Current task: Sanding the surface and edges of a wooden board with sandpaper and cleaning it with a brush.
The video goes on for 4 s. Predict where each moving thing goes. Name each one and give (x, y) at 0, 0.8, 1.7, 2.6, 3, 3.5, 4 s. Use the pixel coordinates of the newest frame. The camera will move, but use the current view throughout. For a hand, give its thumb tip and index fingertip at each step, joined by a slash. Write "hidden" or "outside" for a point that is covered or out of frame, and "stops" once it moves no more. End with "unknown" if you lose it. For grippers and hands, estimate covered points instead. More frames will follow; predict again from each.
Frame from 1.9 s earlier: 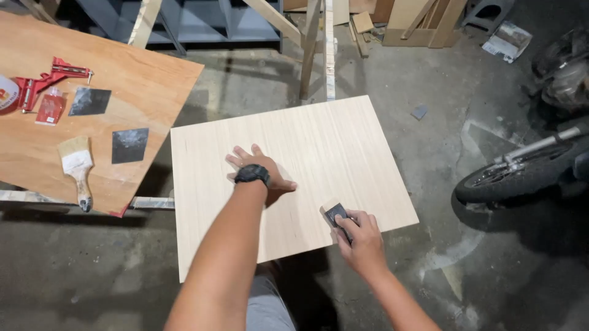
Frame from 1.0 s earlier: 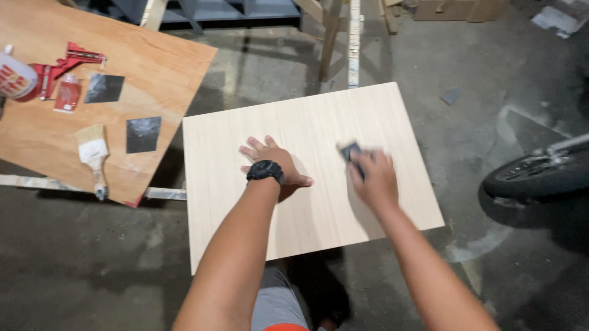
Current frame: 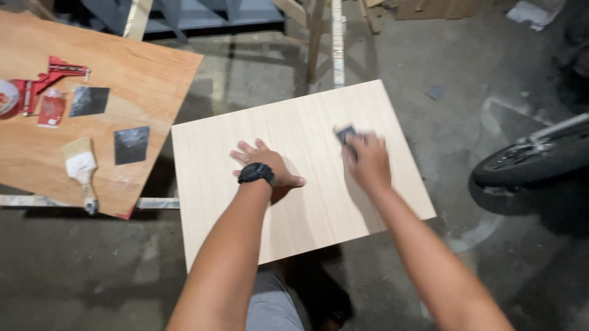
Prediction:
wooden stick wrapped in dark sandpaper: (348, 138) (400, 224) (353, 99) (405, 214) (376, 121) (374, 97) (436, 237)
left hand: (305, 183)/(255, 142) (316, 191)/(289, 140) (329, 193)/(291, 140) (327, 199)/(289, 143) (330, 195)/(291, 142) (329, 195)/(291, 142) (329, 201)/(290, 145)
right hand: (347, 150)/(348, 142) (395, 238)/(398, 225) (351, 111)/(352, 103) (401, 226)/(403, 217) (373, 131)/(374, 125) (372, 108)/(373, 100) (432, 250)/(435, 242)

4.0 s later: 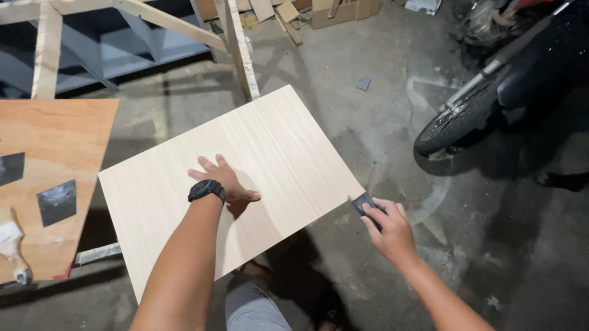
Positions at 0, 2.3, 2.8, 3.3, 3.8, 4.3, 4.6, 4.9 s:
wooden stick wrapped in dark sandpaper: (365, 205) hidden (405, 300) (380, 293) (417, 321) (410, 319) (403, 310) (398, 310)
left hand: (262, 199)/(215, 158) (271, 231)/(256, 213) unknown

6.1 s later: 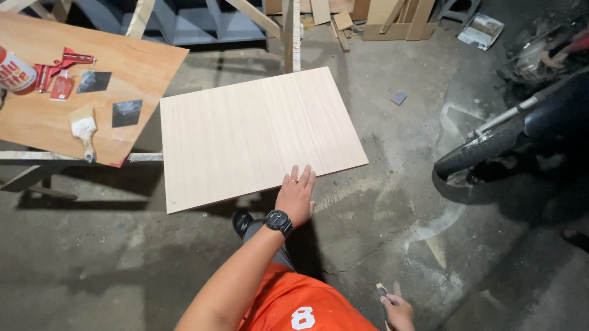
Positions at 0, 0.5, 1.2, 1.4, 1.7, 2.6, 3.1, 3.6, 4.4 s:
wooden stick wrapped in dark sandpaper: (384, 294) (382, 290) (378, 280) (374, 258) (350, 196) (296, 134) (295, 154) (272, 86) (297, 153)
left hand: (315, 203)/(314, 172) (309, 197)/(310, 168) (279, 200)/(263, 169) (272, 202)/(253, 170) (260, 204)/(231, 174) (200, 147)/(186, 115) (197, 153)/(186, 111) (199, 147)/(186, 110) (203, 158)/(186, 111)
right hand: (381, 296)/(385, 296) (380, 292)/(384, 292) (377, 282)/(380, 282) (373, 260)/(376, 256) (349, 204)/(352, 194) (292, 146)/(295, 138) (291, 162)/(294, 156) (271, 95)/(270, 86) (291, 160)/(295, 151)

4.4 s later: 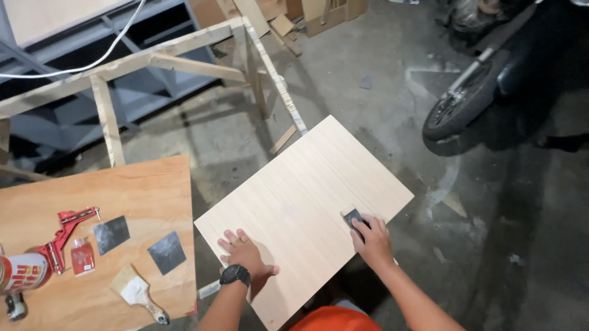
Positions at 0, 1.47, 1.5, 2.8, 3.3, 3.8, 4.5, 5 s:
wooden stick wrapped in dark sandpaper: (354, 220) (336, 243) (337, 244) (323, 211) (314, 189) (304, 189) (286, 147) (354, 224)
left hand: (279, 270)/(236, 229) (275, 296)/(244, 245) (276, 299)/(244, 245) (277, 297)/(247, 241) stops
right hand: (352, 229)/(352, 219) (337, 255)/(333, 246) (337, 256)/(334, 247) (322, 222)/(321, 213) (312, 197)/(310, 191) (303, 198)/(301, 189) (286, 157)/(284, 153) (351, 233)/(351, 223)

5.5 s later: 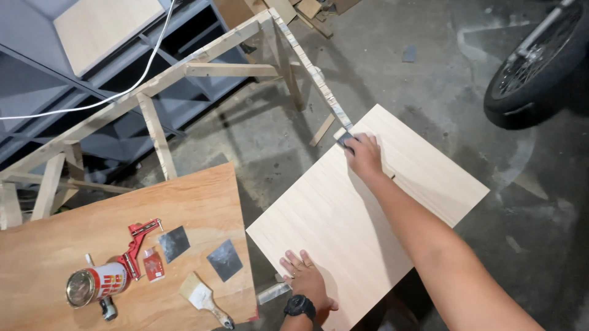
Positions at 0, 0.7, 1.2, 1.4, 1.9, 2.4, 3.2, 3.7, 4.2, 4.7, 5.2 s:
wooden stick wrapped in dark sandpaper: (347, 142) (472, 256) (394, 272) (389, 266) (375, 247) (312, 179) (308, 172) (388, 267) (304, 176) (353, 251) (311, 200)
left hand: (339, 310)/(301, 252) (340, 308)/(302, 251) (331, 306)/(301, 267) (328, 308)/(287, 268) (333, 322)/(285, 272) (332, 322)/(286, 272) stops
right hand: (347, 152)/(345, 147) (467, 266)/(470, 256) (394, 283)/(392, 273) (390, 279)/(387, 267) (378, 258)/(373, 250) (317, 192)/(313, 186) (313, 183)/(309, 179) (388, 278)/(386, 268) (307, 189)/(302, 184) (356, 259)/(350, 251) (316, 210)/(312, 204)

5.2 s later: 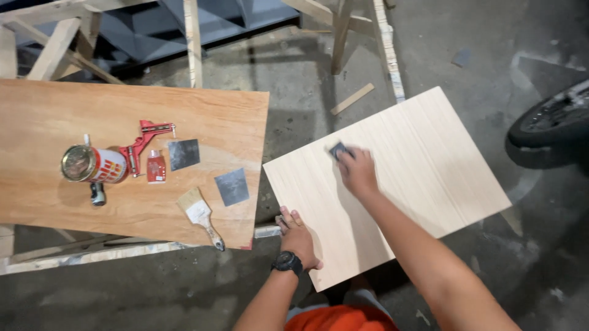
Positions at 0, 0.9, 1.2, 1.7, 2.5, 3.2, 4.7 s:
wooden stick wrapped in dark sandpaper: (341, 153) (330, 126) (367, 197) (365, 183) (381, 244) (326, 146) (364, 232)
right hand: (342, 164)/(340, 156) (330, 140)/(329, 132) (367, 208)/(365, 192) (363, 192)/(361, 181) (381, 251)/(376, 239) (327, 158)/(324, 148) (360, 239)/(358, 227)

